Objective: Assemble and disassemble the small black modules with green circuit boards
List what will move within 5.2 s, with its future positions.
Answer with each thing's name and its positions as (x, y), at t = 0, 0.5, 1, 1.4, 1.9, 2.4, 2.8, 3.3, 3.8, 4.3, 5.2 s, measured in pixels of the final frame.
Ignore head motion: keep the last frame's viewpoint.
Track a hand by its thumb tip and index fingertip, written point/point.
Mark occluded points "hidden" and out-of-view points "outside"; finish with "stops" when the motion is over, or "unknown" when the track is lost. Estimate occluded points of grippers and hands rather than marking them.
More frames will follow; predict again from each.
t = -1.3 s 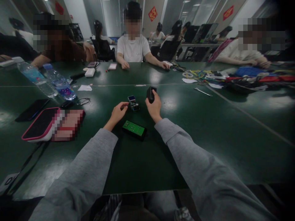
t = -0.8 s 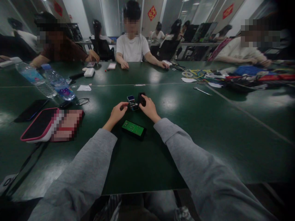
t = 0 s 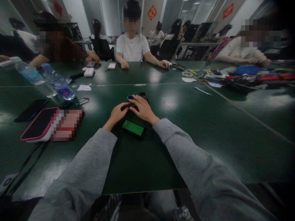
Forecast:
green circuit board with small screen: (131, 101) (134, 100) (136, 99) stops
black plastic module case: (134, 131) (134, 131) (134, 131) (134, 131) (134, 131) (134, 130) (131, 123) (127, 113) (127, 113) (127, 110) (124, 109)
green circuit board with small screen: (133, 128) (133, 128) (133, 128) (133, 128) (133, 128) (133, 127) (131, 121) (127, 110) (128, 110) hidden hidden
left hand: (127, 108)/(130, 104) (128, 109)/(130, 104) (128, 109)/(130, 104) (127, 108)/(129, 104) (124, 106)/(126, 103) (132, 131)/(137, 119) (129, 115)/(130, 111) (122, 105)/(122, 102) (121, 106)/(121, 101) (122, 109)/(124, 104) (116, 107)/(119, 103)
right hand: (131, 108)/(130, 100) (132, 106)/(132, 98) (142, 100)/(139, 95) (141, 100)/(142, 93) (138, 107)/(136, 100) (141, 104)/(139, 99) (142, 103)/(138, 101) (126, 117)/(131, 107) (129, 116)/(129, 108) (131, 115)/(131, 107) (129, 120)/(122, 110)

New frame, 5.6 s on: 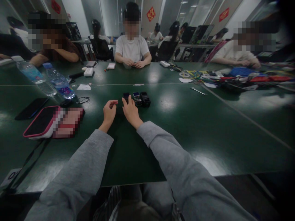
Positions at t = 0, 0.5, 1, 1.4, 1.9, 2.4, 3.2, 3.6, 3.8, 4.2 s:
black plastic module case: (126, 99) (113, 94) (113, 101) (113, 101) (115, 101) stops
left hand: (115, 105)/(117, 102) (102, 105)/(104, 102) (104, 104)/(107, 102) (117, 103)/(116, 99) (117, 103)/(117, 99) (117, 102)/(117, 97) (127, 109)/(130, 104) (120, 104)/(121, 100) (119, 104)/(118, 100) (119, 104)/(119, 100)
right hand: (125, 107)/(122, 99) (114, 107)/(111, 97) (112, 107)/(111, 99) (127, 110)/(125, 103) (126, 112)/(124, 102) (126, 112)/(127, 100) (133, 111)/(134, 103) (138, 109)/(139, 99) (144, 108)/(146, 99) (143, 108)/(145, 101)

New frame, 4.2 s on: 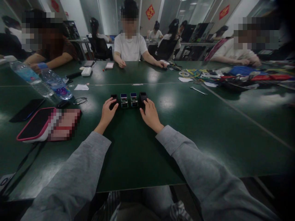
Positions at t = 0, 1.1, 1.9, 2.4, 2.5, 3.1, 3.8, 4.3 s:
left hand: (117, 104)/(116, 101) (116, 103)/(114, 98) (131, 117)/(130, 117) (131, 118)/(127, 122) stops
right hand: (142, 109)/(144, 101) (141, 110)/(142, 100) (134, 114)/(130, 111) (134, 117)/(131, 116) (134, 116)/(131, 116) (144, 107)/(143, 101) (146, 103)/(149, 96) (146, 105)/(144, 102)

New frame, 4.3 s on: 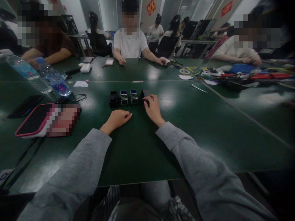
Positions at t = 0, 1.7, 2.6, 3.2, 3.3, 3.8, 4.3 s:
black plastic module case: (145, 98) (252, 134) (247, 136) stops
green circuit board with small screen: (134, 97) (134, 97) (137, 97) (139, 97) (139, 98) (140, 96) (142, 96)
right hand: (146, 102)/(144, 99) (228, 122)/(232, 107) (140, 103)/(138, 99) (145, 99)/(143, 98) (145, 99)/(144, 98) (147, 98)/(145, 100) (151, 96)/(149, 94)

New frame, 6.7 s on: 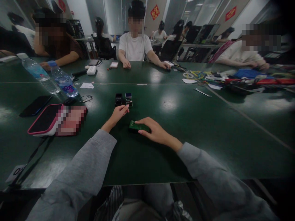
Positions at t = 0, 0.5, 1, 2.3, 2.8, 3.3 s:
black plastic module case: (137, 130) (131, 129) stops
green circuit board with small screen: (137, 126) (130, 127) stops
green circuit board with small screen: (129, 99) (129, 99) (130, 101) (208, 133) (234, 138) (266, 144)
left hand: (129, 105)/(127, 112) (131, 108)/(127, 115) (131, 109)/(128, 116) (132, 110)/(128, 117) (127, 105)/(125, 113) (113, 102)/(111, 100)
right hand: (138, 132)/(134, 123) (139, 103)/(137, 100) (131, 113)/(128, 104) (210, 141)/(211, 128) unknown

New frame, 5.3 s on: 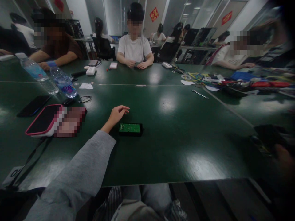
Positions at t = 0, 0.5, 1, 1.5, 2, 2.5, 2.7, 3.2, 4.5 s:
black plastic module case: (131, 130) (131, 130) (131, 130) (131, 130) (131, 130) (131, 130) (130, 130) (125, 131) (142, 111)
green circuit board with small screen: (130, 128) (130, 128) (130, 128) (130, 128) (130, 128) (130, 128) (129, 128) (125, 128) (143, 108)
black plastic module case: hidden hidden (229, 122) (132, 113) (133, 113) (134, 113) (131, 113) stops
left hand: (126, 109)/(129, 109) (126, 109)/(129, 109) (126, 110)/(129, 109) (125, 106)/(126, 102) (126, 107)/(128, 106) (125, 107)/(128, 106) (126, 106)/(127, 106) (128, 110)/(125, 104) (126, 107)/(126, 101)

